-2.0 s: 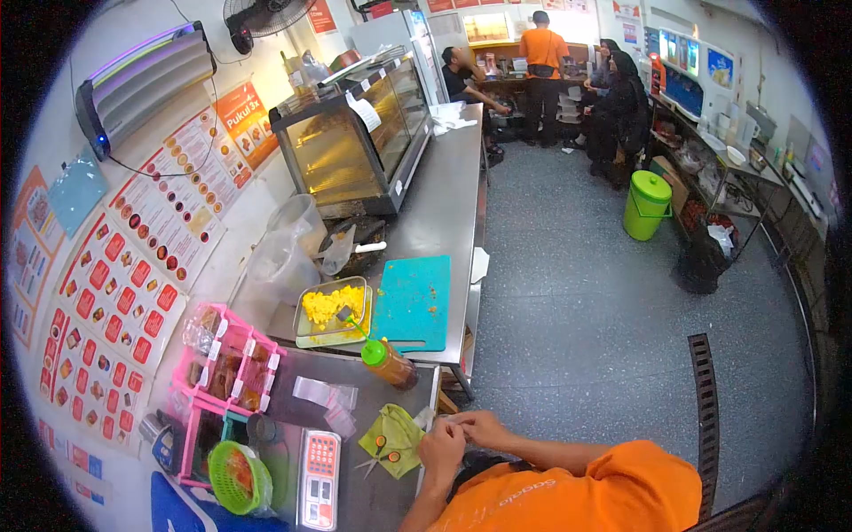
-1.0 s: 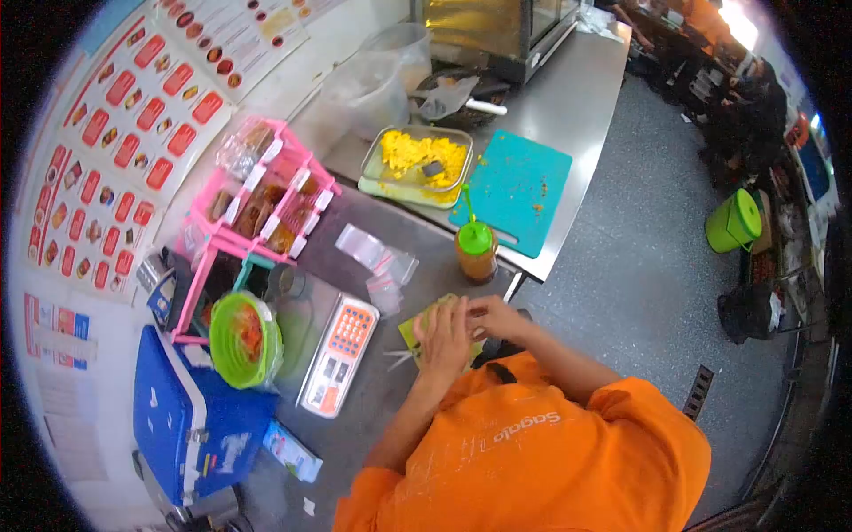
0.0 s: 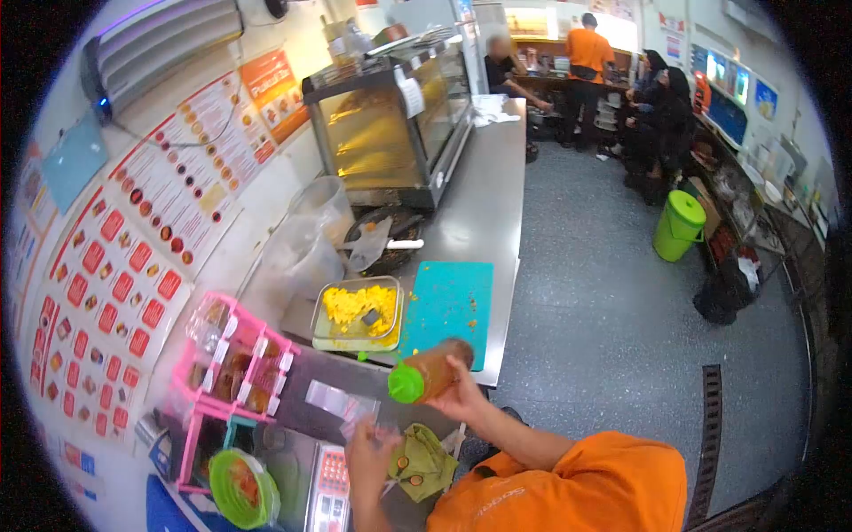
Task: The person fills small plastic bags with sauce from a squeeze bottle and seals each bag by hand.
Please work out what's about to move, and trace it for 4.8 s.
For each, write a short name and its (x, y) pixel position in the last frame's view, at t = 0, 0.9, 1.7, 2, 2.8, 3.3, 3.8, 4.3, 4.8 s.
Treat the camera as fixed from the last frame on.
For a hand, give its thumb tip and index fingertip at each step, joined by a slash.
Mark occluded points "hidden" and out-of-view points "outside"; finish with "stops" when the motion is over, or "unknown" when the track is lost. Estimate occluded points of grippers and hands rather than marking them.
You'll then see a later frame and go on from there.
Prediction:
sauce squeeze bottle with green cap: (431, 372) (431, 300) (359, 324) (382, 314) (430, 390) stops
small clear zip bag: (383, 436) (386, 407) (380, 408) (377, 406) (402, 424) (521, 401) (580, 395) (528, 414) (373, 453)
left hand: (398, 440)/(374, 420) (388, 414)/(369, 410) (364, 415)/(359, 409) (366, 408)/(367, 408) (387, 427)/(384, 424) (518, 408)/(518, 403) (596, 389)/(590, 390) (525, 421)/(524, 421) (355, 458)/(356, 453)
right hand: (449, 355)/(424, 359) (437, 306)/(440, 260) (350, 346)/(366, 265) (370, 321)/(401, 278) (458, 399)/(433, 414) (542, 389)/(538, 387) (595, 381)/(592, 384) (540, 410)/(538, 407) (485, 410)/(477, 410)

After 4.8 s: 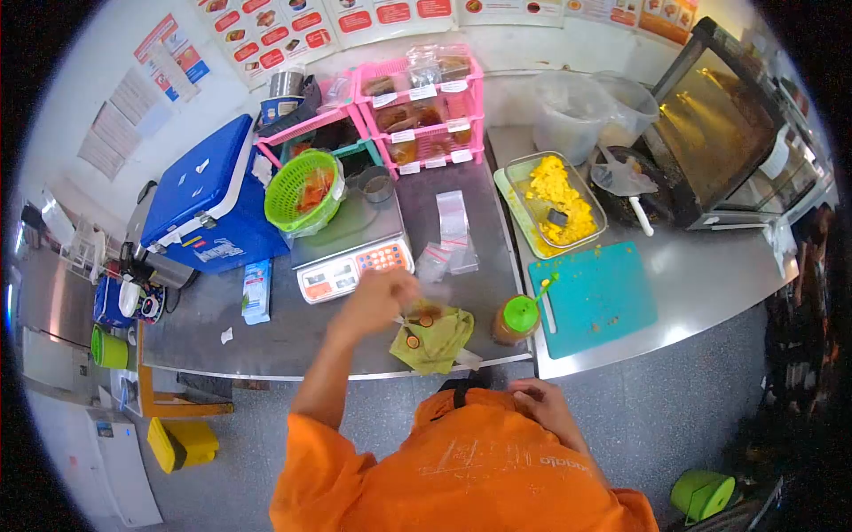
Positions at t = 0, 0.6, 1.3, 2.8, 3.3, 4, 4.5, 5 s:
small clear zip bag: (423, 305) (377, 179) (376, 170) hidden hidden hidden hidden hidden
small clear zip bag: hidden hidden hidden (429, 265) (434, 259) (537, 456) outside outside
left hand: (409, 294)/(414, 291) (348, 165)/(348, 161) (370, 157)/(370, 151) (442, 253)/(433, 244) (438, 239)/(430, 238) (548, 444)/(555, 445) outside outside/(479, 526)
right hand: (516, 395)/(513, 385) (555, 373)/(553, 364) (570, 331)/(567, 322) (579, 359)/(583, 352) (567, 417)/(573, 410) outside/(577, 530) outside outside/(486, 531)

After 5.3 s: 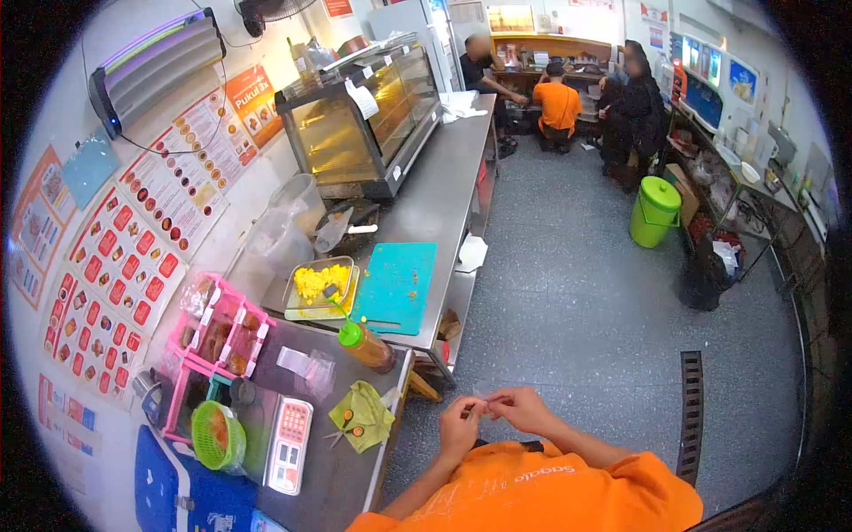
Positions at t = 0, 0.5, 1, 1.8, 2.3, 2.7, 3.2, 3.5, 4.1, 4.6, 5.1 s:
sauce squeeze bottle with green cap: (366, 346) (366, 346) (366, 346) (366, 346) (366, 346) (366, 346) (366, 346) (366, 346) (356, 334) (454, 240) (582, 246)
small clear zip bag: (485, 403) (428, 392) (409, 363) (503, 423) (455, 412) (423, 403) (390, 392) (370, 371) (332, 326) (384, 258) (510, 237)
left hand: (484, 403)/(482, 402) (423, 392)/(419, 395) (410, 370)/(401, 376) (505, 444)/(507, 418) (478, 436)/(471, 425) (445, 396)/(440, 392) (389, 391)/(386, 389) (339, 377)/(334, 373) (340, 322)/(330, 315) (394, 258)/(384, 249) (514, 247)/(516, 227)
right hand: (490, 407)/(485, 401) (432, 381)/(439, 380) (410, 367)/(405, 368) (502, 433)/(504, 427) (500, 412)/(497, 410) (564, 401)/(564, 404) (590, 352)/(589, 358) (441, 326)/(455, 353) (354, 314)/(340, 331) (476, 230)/(453, 234) (602, 247)/(582, 237)

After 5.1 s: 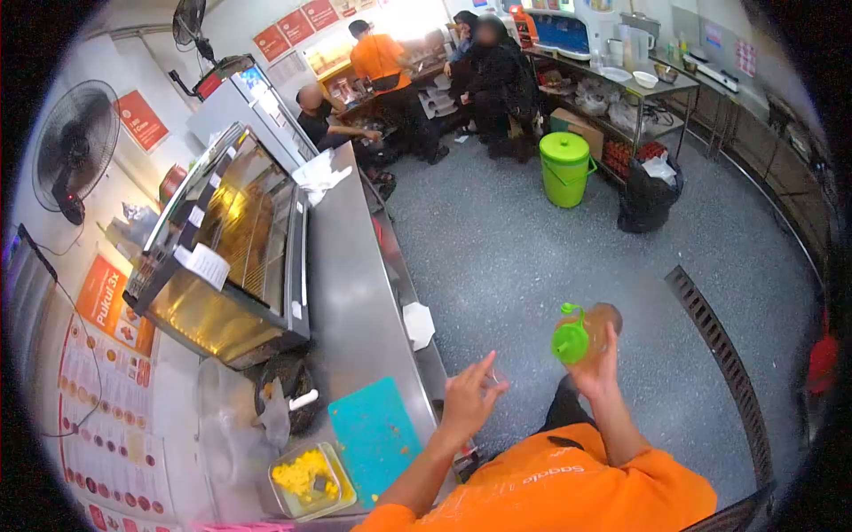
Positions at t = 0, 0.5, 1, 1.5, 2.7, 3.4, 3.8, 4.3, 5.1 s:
sauce squeeze bottle with green cap: (586, 334) (638, 211) (620, 163) (527, 120) (386, 63) (393, 128) (376, 165) (335, 232) (342, 269)
small clear zip bag: (494, 378) (586, 224) (576, 166) (480, 126) (381, 117) (401, 190) (371, 213) (297, 222) (326, 309)
left hand: (507, 387)/(494, 358) (599, 230)/(584, 214) (588, 172)/(573, 156) (488, 128)/(476, 115) (382, 108)/(383, 109) (394, 182)/(392, 182) (362, 206)/(364, 210) (284, 217)/(289, 218) (314, 314)/(314, 312)
right hand: (611, 323)/(578, 317) (658, 201)/(631, 201) (639, 153)/(617, 155) (541, 108)/(528, 113) (381, 71)/(390, 58) (386, 133)/(403, 121) (369, 158)/(379, 166) (338, 220)/(327, 232) (321, 296)/(317, 295)

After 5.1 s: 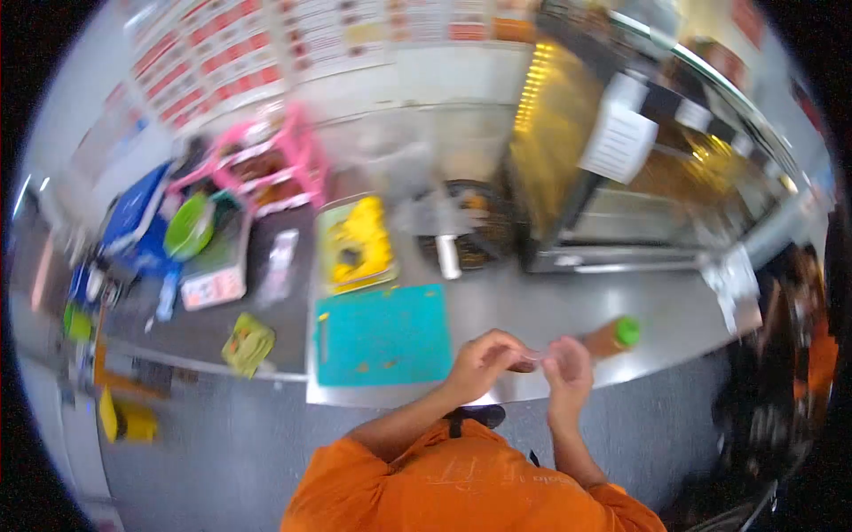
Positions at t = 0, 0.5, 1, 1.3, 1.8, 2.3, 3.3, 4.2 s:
small clear zip bag: (526, 360) (346, 435) (225, 355) (201, 266) (200, 218) (219, 218) (237, 143) (202, 151)
left hand: (514, 353)/(519, 351) (330, 434)/(330, 428) (207, 348)/(209, 346) (191, 261)/(193, 260) (193, 192)/(195, 185) (214, 208)/(218, 196) (258, 128)/(264, 123) (201, 183)/(207, 172)
right hand: (547, 358)/(550, 351) (353, 437)/(356, 433) (222, 351)/(227, 350) (226, 300)/(232, 297) (241, 338)/(245, 334) (245, 340)/(249, 338) (277, 347)/(282, 347) (281, 282)/(284, 280)

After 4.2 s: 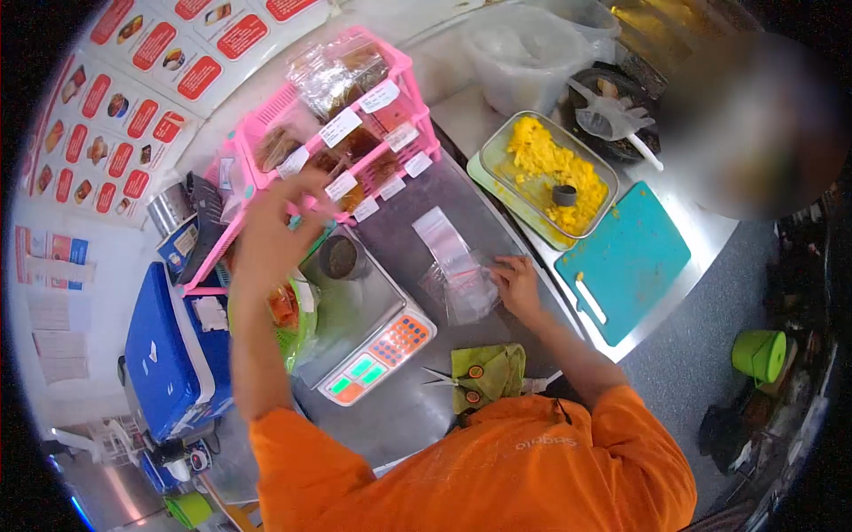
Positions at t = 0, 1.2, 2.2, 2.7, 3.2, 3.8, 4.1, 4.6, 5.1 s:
small clear zip bag: (477, 282) (749, 440) (789, 315) (794, 270) (787, 249) (778, 234) (783, 243) (749, 225) (778, 232)
left hand: (328, 211)/(322, 183) (746, 440)/(744, 439) (791, 313)/(786, 310) (792, 273)/(784, 272) (785, 240)/(781, 241) (778, 228)/(775, 226) (782, 235)/(780, 231) (756, 233)/(756, 221) (713, 238)/(707, 225)
right hand: (495, 276)/(495, 271) (750, 460)/(754, 461) (791, 318)/(786, 319) (799, 276)/(798, 274) (793, 256)/(787, 250) (780, 240)/(777, 235) (788, 249)/(782, 246) (746, 222)/(739, 224) (758, 185)/(743, 167)

